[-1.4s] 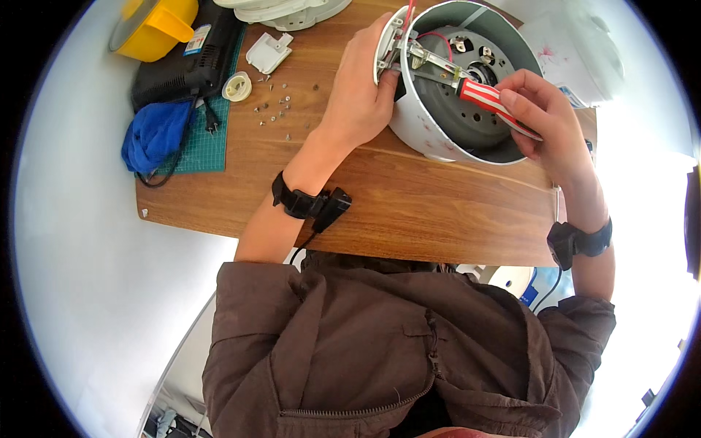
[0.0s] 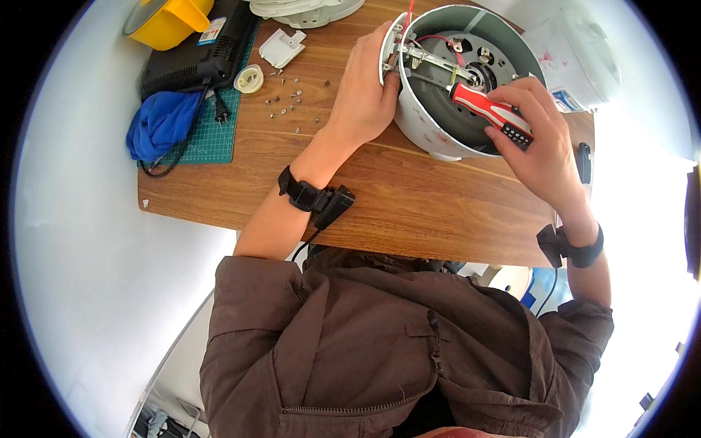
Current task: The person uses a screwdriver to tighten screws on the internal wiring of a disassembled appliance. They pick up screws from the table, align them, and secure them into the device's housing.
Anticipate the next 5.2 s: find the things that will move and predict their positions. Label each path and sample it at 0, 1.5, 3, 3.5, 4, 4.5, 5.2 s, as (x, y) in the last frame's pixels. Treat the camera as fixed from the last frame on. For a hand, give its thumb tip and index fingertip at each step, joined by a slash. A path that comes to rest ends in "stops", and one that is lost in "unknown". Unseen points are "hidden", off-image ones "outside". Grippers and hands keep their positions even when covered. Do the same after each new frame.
white floral rice cooker housing: (468, 83) (472, 85) (453, 88) (460, 86) (475, 86) stops
red stars-and-stripes screwdriver: (473, 101) (447, 170) stops
left hand: (393, 71)/(397, 25) (407, 77)/(399, 36) (410, 69)/(412, 53) (407, 66)/(408, 50) (390, 65)/(392, 50) (400, 76)/(394, 36) (420, 108)/(394, 28)
right hand: (496, 127)/(493, 97) (463, 188)/(464, 163) (469, 72)/(463, 62) (464, 72)/(461, 62) (455, 68)/(451, 62) (457, 68)/(454, 65) (471, 187)/(489, 164)

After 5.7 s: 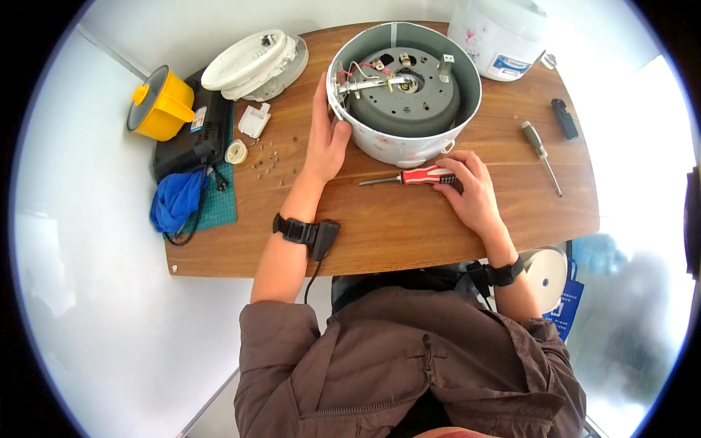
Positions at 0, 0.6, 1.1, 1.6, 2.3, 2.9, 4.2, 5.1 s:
white floral rice cooker housing: (404, 93) (405, 90) (405, 87) (400, 90) (397, 100) (387, 101) (401, 97) (402, 104)
red stars-and-stripes screwdriver: (417, 175) (430, 189) (453, 89) (414, 91) (415, 88) (423, 86) (412, 94) (405, 96)
right hand: (441, 185)/(442, 163) (450, 199)/(457, 173) (488, 111)/(495, 78) (452, 112)/(446, 81) (450, 105)/(447, 75) (450, 105)/(446, 75) (458, 117)/(439, 83) (461, 125)/(433, 88)

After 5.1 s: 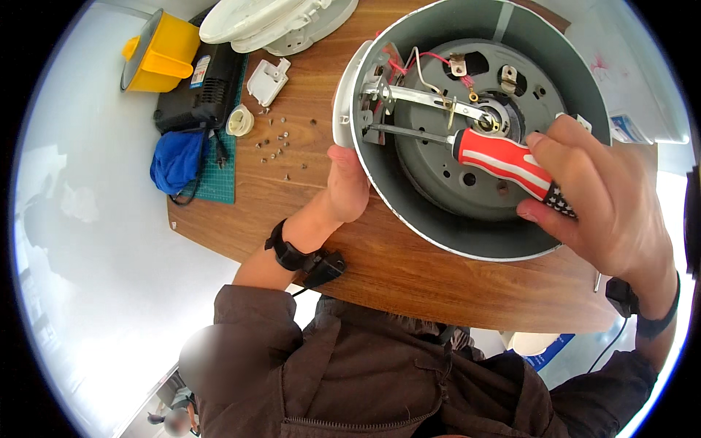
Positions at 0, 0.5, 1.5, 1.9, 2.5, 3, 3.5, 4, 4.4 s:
white floral rice cooker housing: (478, 129) (496, 138) (528, 131) (536, 148) (528, 139) (521, 137) stops
red stars-and-stripes screwdriver: (489, 154) (522, 163) (646, 156) hidden hidden hidden hidden hidden hidden
left hand: (324, 151)/(392, 106) (357, 158)/(390, 52) (248, 167)/(246, 161) (270, 156)/(269, 149) (259, 137)/(259, 129) (274, 139)/(275, 129) (272, 132)/(274, 124) (289, 131)/(288, 125) (263, 122)/(263, 113)
right hand: (545, 213)/(538, 152) (552, 215)/(557, 159) (630, 188)/(633, 160) (604, 177)/(608, 150) (601, 176)/(604, 148) (598, 177)/(602, 149) (595, 175)/(599, 147) stops

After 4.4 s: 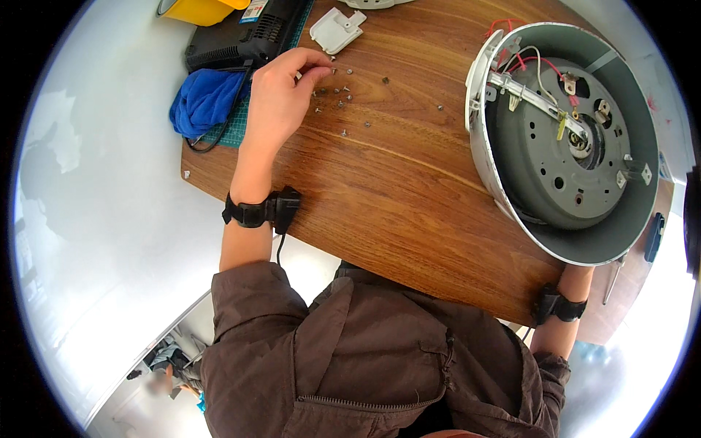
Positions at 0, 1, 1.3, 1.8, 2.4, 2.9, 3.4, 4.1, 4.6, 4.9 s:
white floral rice cooker housing: (565, 143) (558, 139) (548, 132) (577, 139) (577, 139) (577, 139) (577, 139) (533, 137) (542, 142) (534, 143)
red stars-and-stripes screwdriver: hidden hidden (654, 182) (634, 168) (616, 146) (615, 143) (615, 131) (628, 120) stops
small silver screw: hidden (344, 103) (356, 82) (527, 16) (494, 15) (514, 31) (496, 2) outside outside outside
left hand: (324, 71)/(325, 60) (335, 104)/(339, 96) (349, 86)/(350, 76) (522, 27)/outside (490, 25)/outside (484, 38)/(480, 18) (509, 45)/(509, 4) (454, 33)/(471, 47) (484, 26)/(481, 51) (488, 36)/(474, 62)
right hand: (621, 190)/(626, 167) (618, 194)/(624, 172) (641, 207)/(649, 188) (639, 219)/(665, 178) (635, 194)/(638, 148) (629, 190)/(652, 151) (627, 177)/(648, 135) (640, 173)/(655, 126) (636, 164)/(653, 118) (640, 164)/(656, 119)

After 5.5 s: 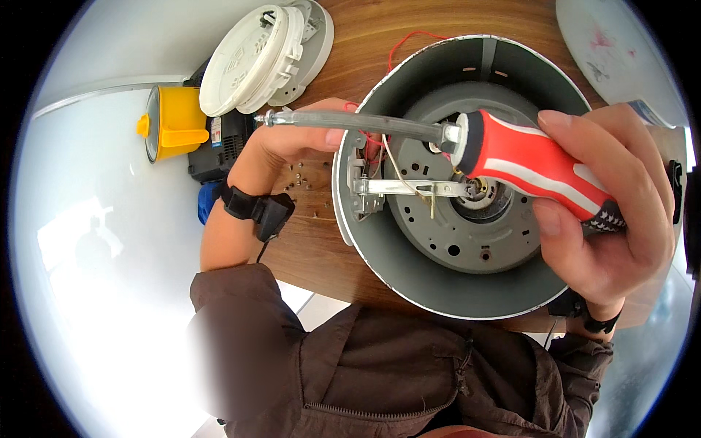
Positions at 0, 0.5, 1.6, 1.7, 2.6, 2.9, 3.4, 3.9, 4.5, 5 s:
red stars-and-stripes screwdriver: (499, 149) (494, 151) (481, 161) (480, 161) (464, 167) (463, 165) (550, 204) (477, 191) (446, 186) (445, 185)
small silver screw: (261, 118) (260, 120) (271, 131) (270, 133) (273, 139) (267, 135) (391, 158) (359, 168) (345, 174) (343, 175)
left hand: (336, 145)/(380, 134) (334, 154)/(369, 152) (318, 186)/(366, 158) (326, 190)/(364, 163) (329, 192)/(353, 163) (322, 186)/(352, 150) (323, 167)/(365, 140) (330, 163)/(367, 115) (329, 158)/(362, 108) (327, 158)/(365, 109)
right hand: (551, 205)/(560, 116) (550, 207)/(554, 116) (539, 213)/(539, 119) (539, 214)/(536, 121) (540, 212)/(521, 140) (546, 211)/(526, 146) (586, 246)/(580, 180) (542, 233)/(517, 175) (514, 215)/(483, 171) (511, 211)/(480, 167)

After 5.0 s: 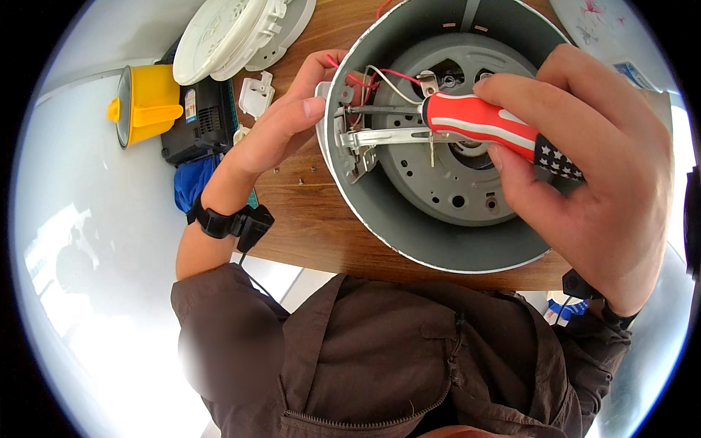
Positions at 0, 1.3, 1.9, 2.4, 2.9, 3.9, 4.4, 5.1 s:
white floral rice cooker housing: (456, 131) (462, 130) (467, 127) (469, 128) (475, 129) (473, 128) (472, 131) (470, 134)
left hand: (322, 101)/(355, 60) (321, 81)/(372, 41) (321, 78)/(377, 39) (325, 79)/(383, 41) (329, 82)/(389, 43) (329, 81)/(382, 41) (327, 86)/(380, 36) (324, 90)/(381, 37)
right hand: (529, 144)/(501, 93) (538, 150)/(496, 90) (516, 177)/(516, 104) (512, 181)/(521, 106) (518, 173)/(532, 94) (508, 162)/(510, 137) (476, 137)/(500, 95) (474, 129)/(499, 116)

